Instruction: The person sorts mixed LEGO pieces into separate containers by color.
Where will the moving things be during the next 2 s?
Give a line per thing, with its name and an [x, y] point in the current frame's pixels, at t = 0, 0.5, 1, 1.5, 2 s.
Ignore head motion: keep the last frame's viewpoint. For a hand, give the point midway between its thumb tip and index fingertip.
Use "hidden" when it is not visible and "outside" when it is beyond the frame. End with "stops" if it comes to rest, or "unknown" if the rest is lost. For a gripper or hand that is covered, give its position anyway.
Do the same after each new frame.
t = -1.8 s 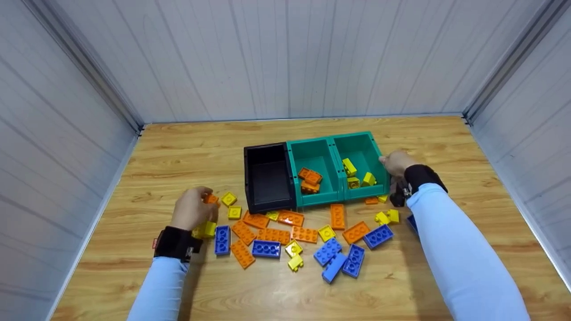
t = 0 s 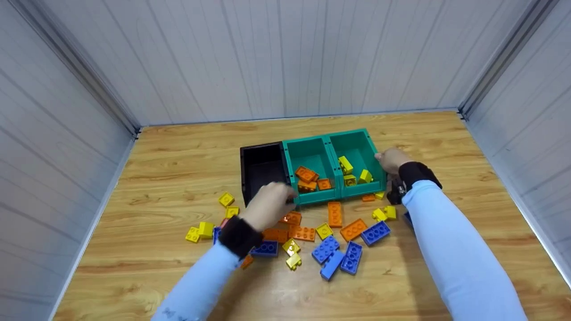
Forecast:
blue 2x4 LEGO brick: [265, 249] [268, 249] [267, 250] [266, 248] [262, 185]
left hand: [295, 203] [271, 248] [268, 248] [265, 247] [261, 186]

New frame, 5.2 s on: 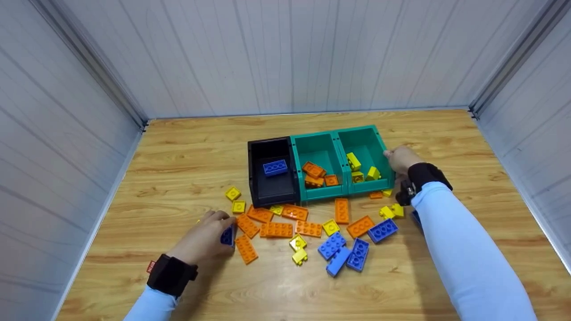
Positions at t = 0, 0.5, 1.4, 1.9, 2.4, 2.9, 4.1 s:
blue 2x4 LEGO brick: [227, 235] [252, 203] hidden hidden [279, 177] stops
blue 2x4 LEGO brick: [332, 245] [332, 245] [332, 245] [332, 245] [332, 245] [334, 248] [303, 215]
left hand: [232, 232] [256, 201] [280, 178] [278, 175] [320, 195] [339, 236] [305, 211]

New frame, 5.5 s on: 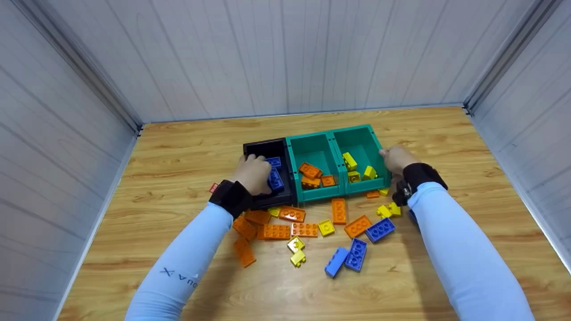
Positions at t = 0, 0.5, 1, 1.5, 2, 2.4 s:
blue 2x4 LEGO brick: [336, 261] [336, 261] [337, 263] [335, 261] [296, 184] [274, 153]
left hand: [268, 182] [323, 239] [340, 263] [338, 261] [300, 182] [277, 147]

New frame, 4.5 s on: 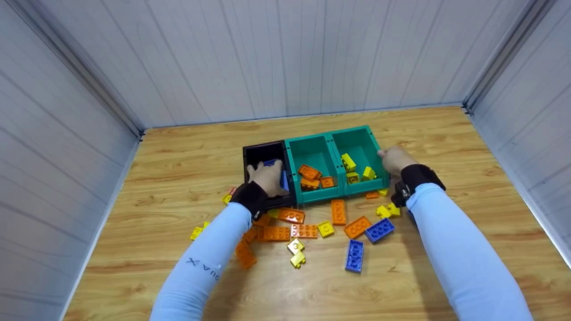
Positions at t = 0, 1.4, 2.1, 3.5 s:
blue 2x4 LEGO brick: [354, 256] [357, 265] [314, 222] [275, 163]
left hand: [283, 176] [362, 267] [320, 223] [275, 160]

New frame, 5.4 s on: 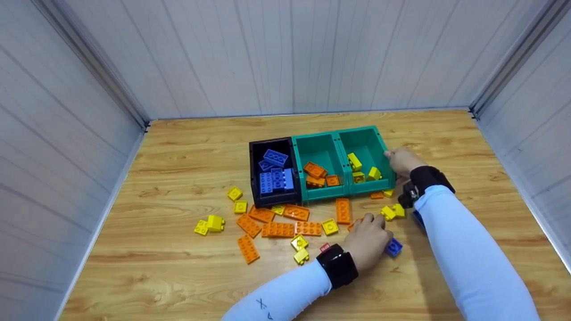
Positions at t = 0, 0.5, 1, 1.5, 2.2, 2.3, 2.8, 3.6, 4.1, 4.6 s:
blue 2x4 LEGO brick: [391, 245] [383, 252] [291, 168] [271, 170] stops
orange 2x4 LEGO plate: [352, 226] [352, 226] [352, 226] [352, 226] [352, 226] [352, 226] [359, 231] [334, 171] [324, 173] [329, 178]
left hand: [383, 240] [377, 246] [294, 169] [272, 167] [259, 164] [253, 165] [251, 172] stops
right hand: [385, 151] [385, 151] [383, 151] [398, 154] [405, 185] [396, 196] [357, 230] [334, 170] [326, 171] [351, 161]

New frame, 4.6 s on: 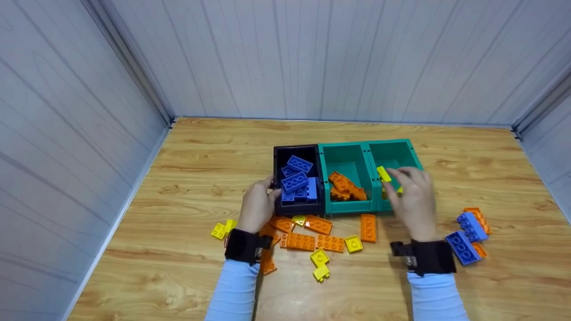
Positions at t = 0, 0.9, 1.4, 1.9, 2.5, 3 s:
orange 2x4 LEGO plate: [271, 235] [271, 235] [274, 239] [257, 206] [339, 179] [362, 179]
left hand: [274, 180] [252, 211] [271, 233] [256, 202] [337, 175] [358, 173]
right hand: [383, 175] [425, 178] stops

